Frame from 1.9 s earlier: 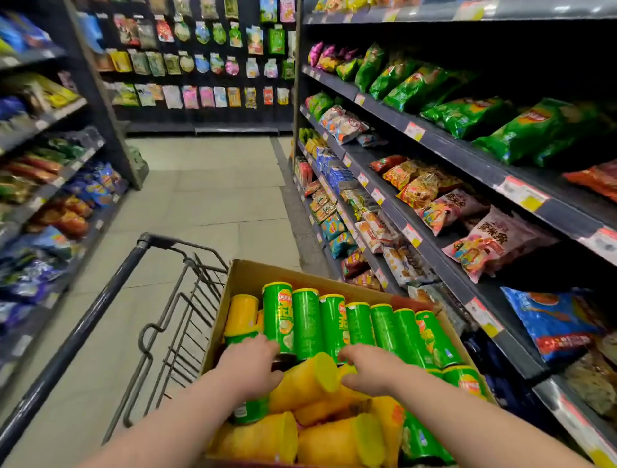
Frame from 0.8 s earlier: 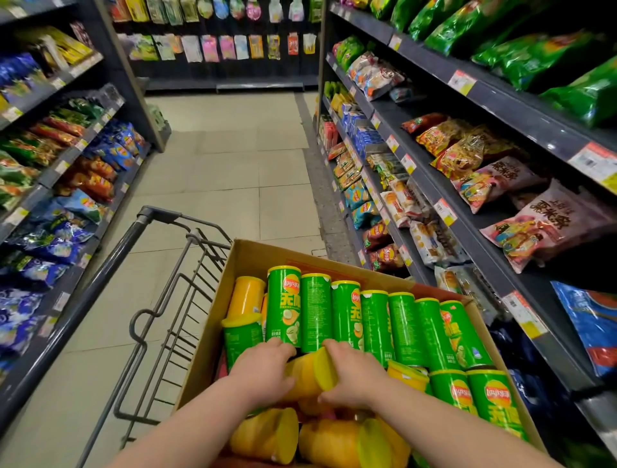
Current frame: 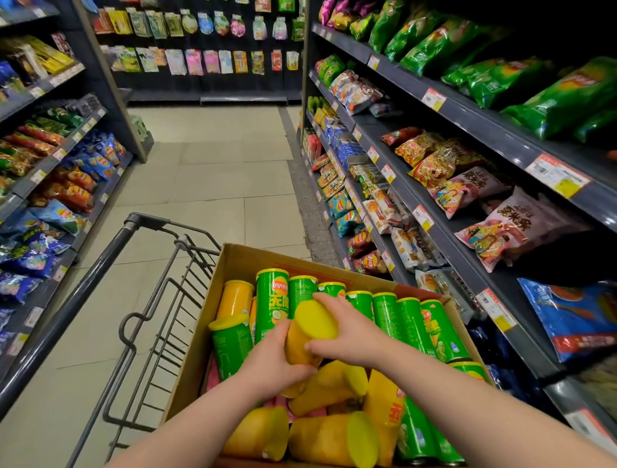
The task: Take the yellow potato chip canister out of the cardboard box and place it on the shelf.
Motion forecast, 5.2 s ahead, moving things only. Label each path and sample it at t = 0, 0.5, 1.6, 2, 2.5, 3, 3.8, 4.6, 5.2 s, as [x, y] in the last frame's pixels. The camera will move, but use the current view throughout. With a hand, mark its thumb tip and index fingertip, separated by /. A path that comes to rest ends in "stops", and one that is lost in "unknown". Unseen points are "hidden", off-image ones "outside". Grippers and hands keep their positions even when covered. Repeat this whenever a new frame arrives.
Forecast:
yellow chip canister: [307, 343] [309, 349] [331, 360] [367, 386] [553, 432] outside outside outside outside
yellow chip canister: [384, 415] [386, 411] [412, 381] [460, 433] outside hidden outside outside outside
left hand: [320, 371]/[300, 320] [328, 357]/[302, 322] [349, 366]/[324, 327] [401, 395]/[374, 342] [615, 461]/[546, 359] outside outside outside outside
right hand: [305, 343]/[310, 287] [377, 364]/[399, 331] [391, 349]/[431, 328] [442, 375]/[489, 360] outside unknown

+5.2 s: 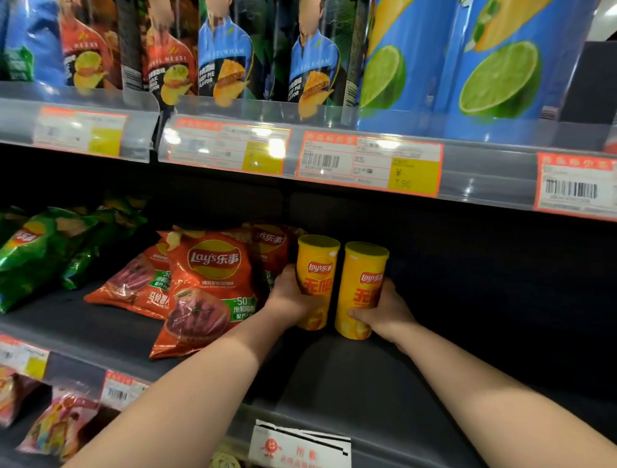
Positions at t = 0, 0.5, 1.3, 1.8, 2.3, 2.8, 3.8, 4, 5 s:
left hand: [328, 296]/[302, 266] [325, 295]/[306, 270] [333, 391]/[309, 365] outside outside unknown
right hand: [346, 309]/[370, 280] [343, 305]/[370, 275] [335, 402]/[330, 370] outside outside unknown

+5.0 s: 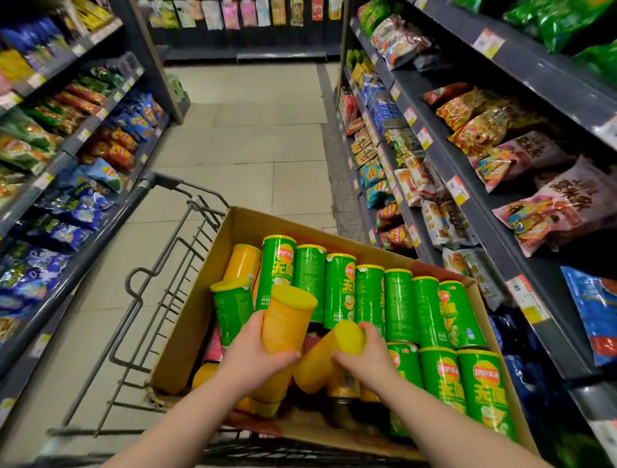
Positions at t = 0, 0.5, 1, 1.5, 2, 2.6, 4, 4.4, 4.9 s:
yellow chip canister: [281, 344] [310, 337] [409, 377] outside hidden hidden hidden hidden hidden
yellow chip canister: [328, 357] [377, 344] [502, 425] outside hidden hidden hidden hidden hidden
left hand: [300, 350]/[275, 309] [340, 349]/[312, 294] [449, 391]/[422, 320] outside unknown
right hand: [332, 354]/[358, 322] [376, 321]/[416, 282] [522, 379]/[601, 351] unknown

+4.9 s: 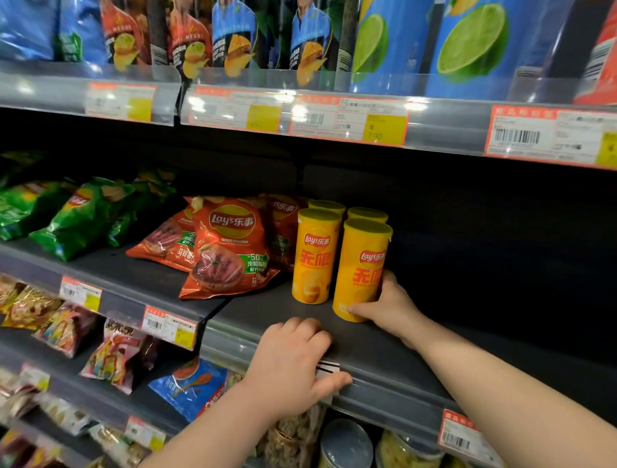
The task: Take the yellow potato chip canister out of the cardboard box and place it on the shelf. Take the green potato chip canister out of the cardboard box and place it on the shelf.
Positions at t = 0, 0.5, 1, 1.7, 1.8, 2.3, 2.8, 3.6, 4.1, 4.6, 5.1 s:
left hand: [350, 374]/[323, 349] [348, 372]/[320, 350] [324, 382]/[312, 352] outside outside outside unknown
right hand: [345, 308]/[371, 271] [342, 307]/[364, 282] [328, 348]/[326, 315] outside outside outside unknown

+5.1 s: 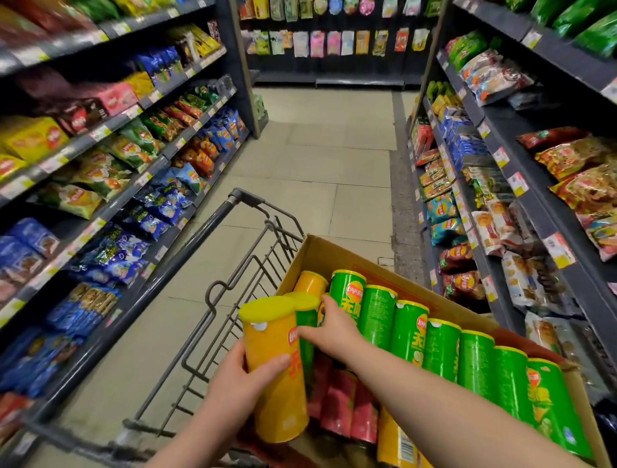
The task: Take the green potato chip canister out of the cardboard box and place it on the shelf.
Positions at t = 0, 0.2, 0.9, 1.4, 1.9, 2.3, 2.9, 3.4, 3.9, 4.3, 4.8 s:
yellow chip canister: [275, 369] [261, 364] [281, 358] [371, 399] outside outside hidden hidden hidden hidden hidden
green chip canister: [304, 333] [300, 339] [341, 335] [456, 420] outside hidden hidden hidden hidden hidden hidden
left hand: [301, 360]/[278, 334] [275, 356]/[262, 329] [299, 353]/[288, 315] [402, 398]/[385, 364] outside unknown
right hand: [291, 328]/[317, 294] [279, 325]/[314, 293] [325, 316]/[357, 287] [449, 385]/[493, 362] outside unknown

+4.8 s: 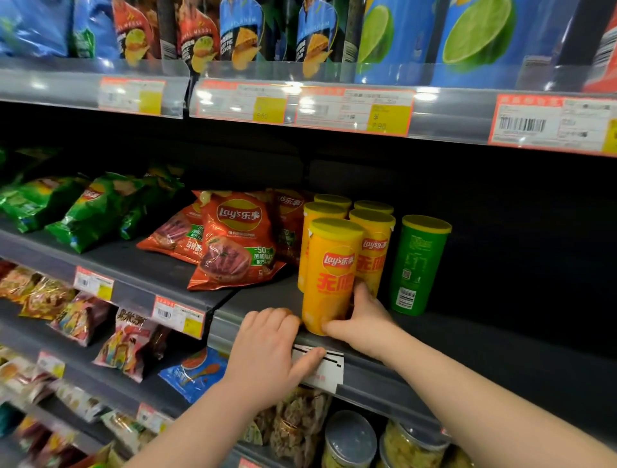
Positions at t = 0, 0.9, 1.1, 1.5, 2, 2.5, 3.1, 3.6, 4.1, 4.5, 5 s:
left hand: [319, 344]/[293, 336] [318, 343]/[291, 335] [312, 355]/[291, 332] [297, 411]/[285, 363] outside outside unknown
right hand: [318, 321]/[345, 281] [312, 314]/[347, 284] [319, 320]/[348, 290] [296, 400]/[292, 374] outside outside outside outside outside outside outside

